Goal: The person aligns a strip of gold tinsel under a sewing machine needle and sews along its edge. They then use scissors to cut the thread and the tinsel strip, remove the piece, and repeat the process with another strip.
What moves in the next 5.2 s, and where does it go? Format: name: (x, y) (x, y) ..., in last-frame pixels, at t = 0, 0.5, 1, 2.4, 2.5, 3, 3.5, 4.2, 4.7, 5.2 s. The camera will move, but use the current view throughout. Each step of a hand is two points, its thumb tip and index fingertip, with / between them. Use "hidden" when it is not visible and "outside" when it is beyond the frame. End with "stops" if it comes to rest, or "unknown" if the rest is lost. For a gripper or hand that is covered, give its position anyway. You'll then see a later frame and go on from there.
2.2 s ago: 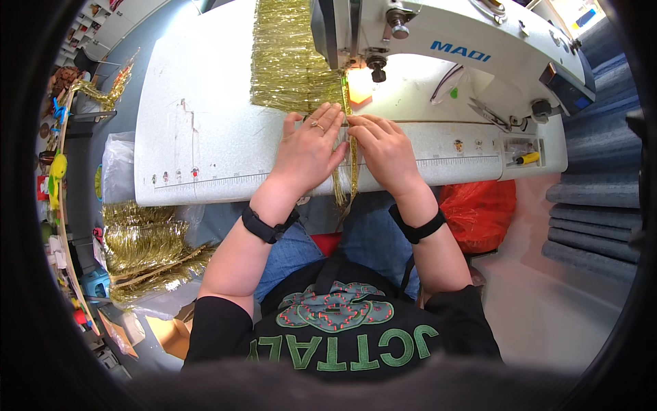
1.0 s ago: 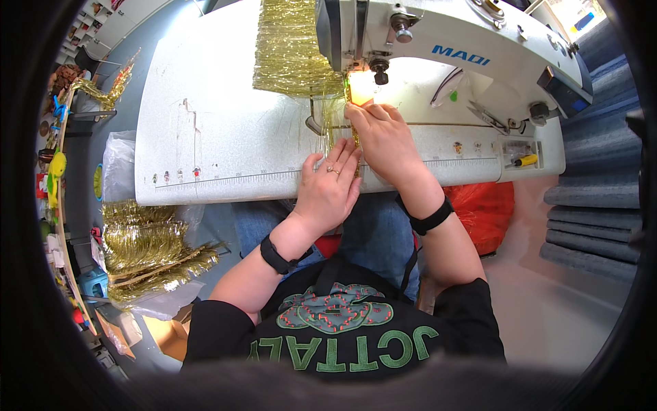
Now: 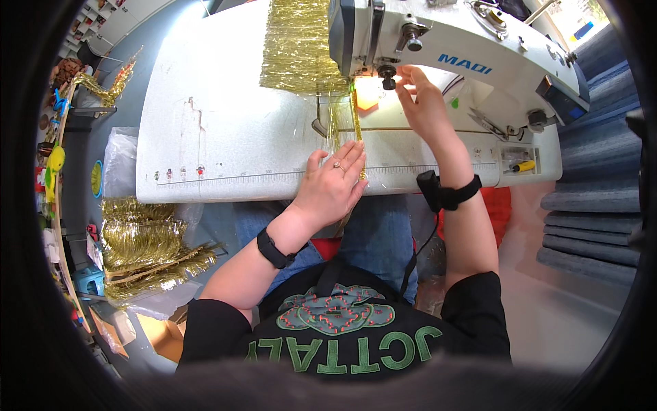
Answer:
gold tinsel fringe strip: (299, 49) (299, 38) (301, 34) (304, 34) (305, 33) (306, 32) (306, 34) (288, 44) (283, 72) (293, 67)
narrow gold ribbon: (362, 175) (356, 194) (355, 183) (348, 188) (348, 187) (346, 192) (325, 185) (276, 192) (311, 204) (341, 200)
metal thread snips: (490, 124) (490, 124) (490, 124) (490, 124) (490, 124) (490, 124) (488, 123) (453, 146) (326, 149) (354, 160)
left hand: (361, 181)/(362, 157) (358, 170)/(359, 144) (355, 144)/(356, 137) (355, 149)/(358, 140) (355, 149)/(358, 140) (354, 150)/(358, 140) (320, 142)/(322, 135) (266, 158)/(266, 152) (294, 222)/(299, 214) (328, 135)/(337, 132)
right hand: (395, 85)/(396, 70) (387, 79)/(389, 65) (386, 76)/(391, 63) (393, 137)/(397, 119) (393, 137)/(395, 120) (404, 135)/(405, 124) (489, 131)/(491, 121) (441, 136)/(450, 134) (312, 162)/(320, 169) (334, 168)/(334, 179)

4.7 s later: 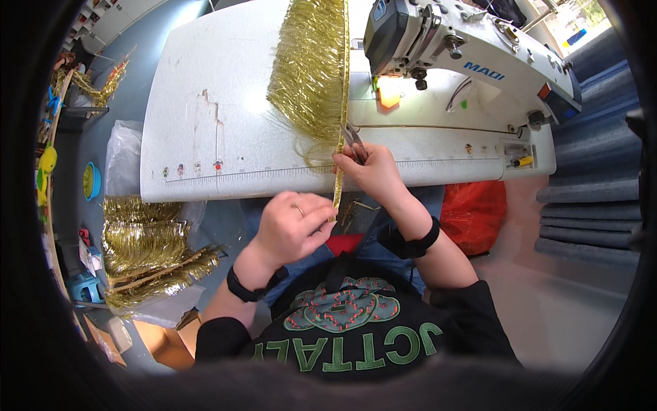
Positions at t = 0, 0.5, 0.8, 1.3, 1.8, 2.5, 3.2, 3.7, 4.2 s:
gold tinsel fringe strip: (311, 68) (320, 64) (320, 62) (316, 59) (315, 55) (319, 68) (313, 63) (310, 65) (294, 71)
narrow gold ribbon: (337, 197) (365, 193) (364, 199) (368, 198) (366, 196) (356, 205) (332, 184) (334, 182) (306, 203)
metal thread snips: (355, 144) (385, 153) (390, 155) (384, 157) (384, 151) (373, 180) (376, 126) (352, 125) (403, 154)
left hand: (323, 216)/(330, 206) (352, 130)/(359, 128) (358, 142)/(357, 135) (351, 148)/(349, 144) (346, 139)/(345, 135) (348, 169)/(355, 175) (314, 142)/(323, 150) (320, 147)/(328, 153) (277, 161)/(288, 159)
right hand: (335, 157)/(341, 164) (359, 162)/(357, 173) (365, 161)/(356, 163) (363, 161)/(361, 164) (366, 156)/(365, 158) (351, 185)/(344, 185) (372, 137)/(384, 131) (352, 146)/(361, 144) (391, 156)/(400, 148)

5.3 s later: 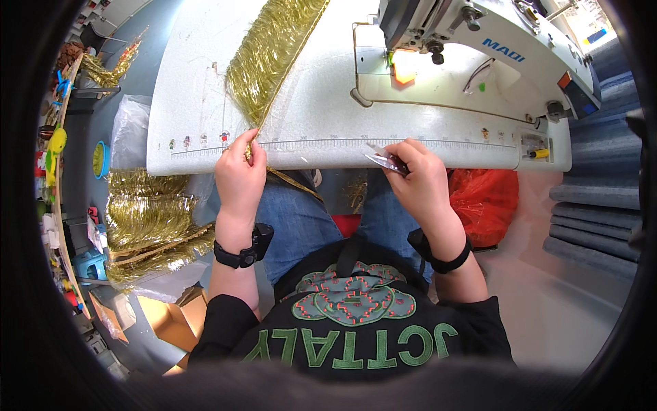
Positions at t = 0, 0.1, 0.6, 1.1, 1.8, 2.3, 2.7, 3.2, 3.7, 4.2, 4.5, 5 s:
gold tinsel fringe strip: (271, 55) (272, 56) (301, 63) (307, 67) (323, 72) (313, 73) (312, 73) (318, 75) (324, 87) stops
narrow gold ribbon: (289, 181) (289, 181) (312, 192) (323, 185) (352, 177) (347, 175) (346, 177) (356, 179) (364, 186) (371, 191) (370, 182) (364, 184)
metal thread snips: (387, 160) (384, 161) (348, 151) (368, 137) (395, 144) (544, 215) (470, 176) (400, 149) (550, 225) (416, 158) (386, 141) (379, 145)
left hand: (257, 143)/(254, 131) (256, 144)/(255, 134) (304, 160)/(311, 140) (328, 167)/(332, 143) (351, 183)/(350, 153) (352, 183)/(347, 166) (351, 184)/(337, 178) (353, 189)/(349, 179) (369, 197)/(376, 189) (378, 201)/(381, 188) (374, 193)/(381, 194) (368, 198)/(375, 203)
right hand: (384, 164)/(387, 153) (378, 166)/(383, 153) (340, 163)/(357, 147) (339, 150)/(360, 154) (381, 153)/(383, 163) (533, 217)/(535, 216) (454, 176)/(454, 163) (388, 163)/(388, 165) (546, 223)/(554, 219) (401, 163)/(402, 164) (366, 153)/(369, 157) (361, 156)/(360, 165)

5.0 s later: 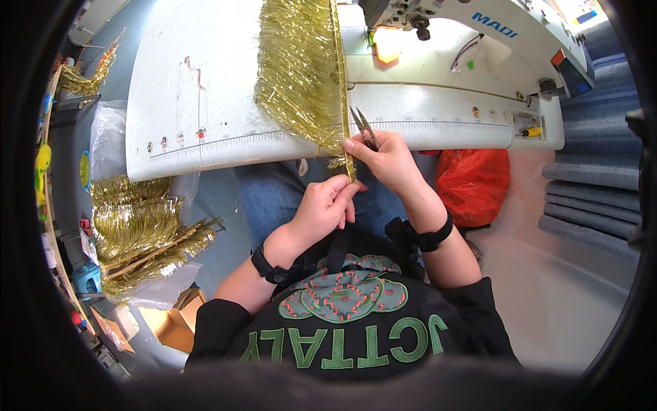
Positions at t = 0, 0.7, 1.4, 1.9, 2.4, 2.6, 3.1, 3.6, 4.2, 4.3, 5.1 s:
gold tinsel fringe strip: (302, 74) (301, 74) outside outside hidden hidden hidden hidden hidden hidden hidden
narrow gold ribbon: (351, 171) (350, 174) (303, 134) (299, 136) (308, 147) (310, 151) (319, 159) (319, 160) (321, 161) (321, 160) (310, 135)
metal thread snips: (364, 129) (397, 138) (432, 147) (424, 148) (402, 155) (375, 154) (343, 163) (323, 148) (319, 149) (319, 148) (464, 86)
left hand: (355, 186)/(363, 191) (354, 185)/(363, 189) outside (300, 110)/(317, 115) (311, 157)/(328, 163) (315, 158)/(330, 160) (319, 162)/(334, 171) (319, 162)/(334, 170) (321, 165)/(336, 173) (322, 165)/(337, 173) (344, 42)/(339, 36)
right hand: (345, 142)/(345, 151) (379, 142)/(373, 153) (415, 146)/(406, 158) (406, 150)/(398, 160) (390, 157)/(382, 165) (373, 158)/(373, 164) (327, 166)/(349, 168) (310, 153)/(335, 153) (312, 150)/(334, 153) (312, 149)/(335, 153) (457, 85)/(464, 83)

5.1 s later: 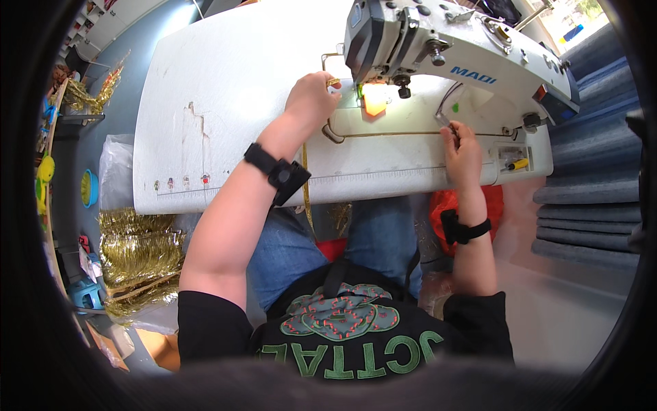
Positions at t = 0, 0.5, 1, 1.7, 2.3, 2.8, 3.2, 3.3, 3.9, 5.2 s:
narrow gold ribbon: (306, 180) (303, 174) (309, 179) (308, 185) (307, 164) (303, 170) (304, 170) (302, 178) (358, 197) (288, 235)
metal thread snips: (450, 128) (440, 136) (439, 137) (439, 136) (438, 134) (439, 133) stops
left hand: (336, 92)/(332, 85) (343, 93)/(338, 90) (343, 91)/(333, 89) (344, 91)/(336, 87) (332, 86)/(331, 84) (332, 85)/(331, 83) (333, 92)/(335, 88) (328, 99)/(328, 95) (354, 197)/(363, 189) (226, 204)/(244, 216)
right hand: (442, 128)/(450, 124) (433, 135)/(444, 133) (433, 135)/(444, 134) (432, 135)/(443, 134) (432, 135)/(444, 135) (432, 135)/(443, 133) (433, 135)/(444, 134) (434, 135)/(444, 133) (401, 174)/(407, 146) (315, 250)/(310, 243)

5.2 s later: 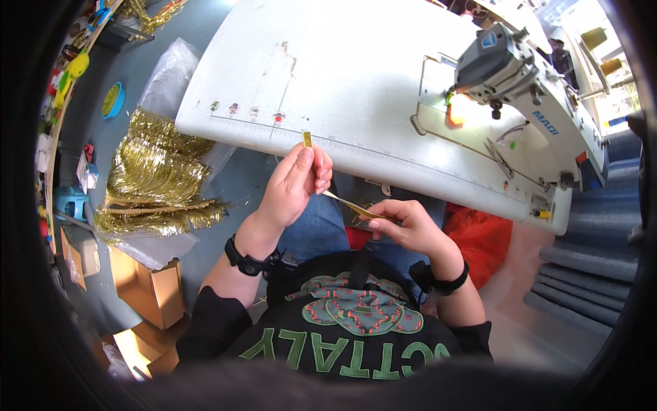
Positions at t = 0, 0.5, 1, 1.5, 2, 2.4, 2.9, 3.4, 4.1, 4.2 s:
narrow gold ribbon: (344, 202) (292, 156) (309, 145) (350, 159) (356, 155) (355, 150) (463, 249) (449, 250) (441, 248) (441, 248)
left hand: (305, 146)/(319, 166) (219, 118)/(225, 113) (222, 119)/(195, 122) (214, 117)/(191, 121) (211, 118)/(189, 121) (207, 143)/(193, 138) (139, 200)/(134, 200) (141, 196)/(137, 195) (143, 194)/(141, 192) (142, 194)/(142, 191)
right hand: (368, 224)/(361, 218) (370, 201)/(374, 196) (403, 180)/(408, 178) (448, 196)/(450, 196) (458, 186)/(459, 185) (483, 200)/(485, 197) (552, 261)/(543, 264) (527, 264)/(521, 256) (507, 259)/(503, 254) (504, 260)/(501, 256)

